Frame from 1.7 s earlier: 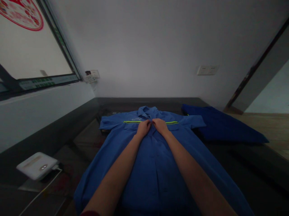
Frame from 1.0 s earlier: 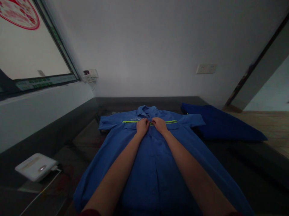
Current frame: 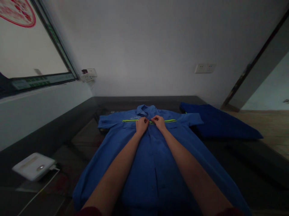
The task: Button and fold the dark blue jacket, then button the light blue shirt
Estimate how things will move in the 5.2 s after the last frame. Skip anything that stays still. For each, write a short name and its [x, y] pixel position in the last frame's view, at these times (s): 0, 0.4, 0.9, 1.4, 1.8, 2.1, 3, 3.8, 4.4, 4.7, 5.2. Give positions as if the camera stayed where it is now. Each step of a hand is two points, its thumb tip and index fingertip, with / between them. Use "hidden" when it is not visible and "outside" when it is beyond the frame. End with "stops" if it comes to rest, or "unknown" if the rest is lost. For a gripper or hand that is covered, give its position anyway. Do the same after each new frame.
right hand: [151, 119]/[152, 121] [151, 119]/[152, 121] [151, 120]/[151, 121] [152, 119]/[152, 120] [151, 120]/[151, 121] [151, 120]/[150, 121] [152, 120]/[149, 120] [151, 122]/[148, 121] [151, 122]/[148, 121] [150, 123]/[146, 123] [153, 124]/[151, 123]

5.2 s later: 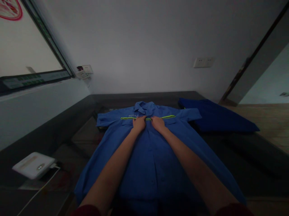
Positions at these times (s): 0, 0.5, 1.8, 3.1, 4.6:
left hand: [144, 120]/[147, 117] [145, 119]/[146, 115] [147, 128]/[147, 127] [148, 125]/[149, 125] [148, 126]/[149, 124]
right hand: [151, 120]/[150, 119] [151, 120]/[151, 116] [155, 130]/[152, 126] [151, 124]/[150, 122] [152, 125]/[150, 126]

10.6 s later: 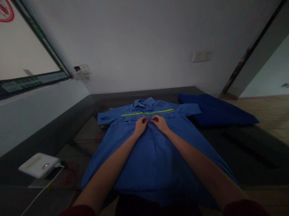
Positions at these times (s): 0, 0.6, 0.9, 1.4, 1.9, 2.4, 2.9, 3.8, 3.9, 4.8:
left hand: [148, 121]/[148, 121] [148, 121]/[148, 121] [148, 121]/[148, 124] [145, 122]/[147, 120] [145, 121]/[146, 116] [145, 118]/[146, 113] [147, 125]/[149, 124] [150, 133]/[149, 134] [150, 133]/[149, 134] [151, 131]/[150, 134]
right hand: [151, 121]/[151, 121] [151, 121]/[151, 122] [151, 121]/[151, 122] [151, 123]/[150, 120] [152, 121]/[151, 116] [152, 117]/[151, 113] [152, 128]/[151, 125] [157, 132]/[156, 128] [156, 132]/[157, 128] [156, 128]/[156, 127]

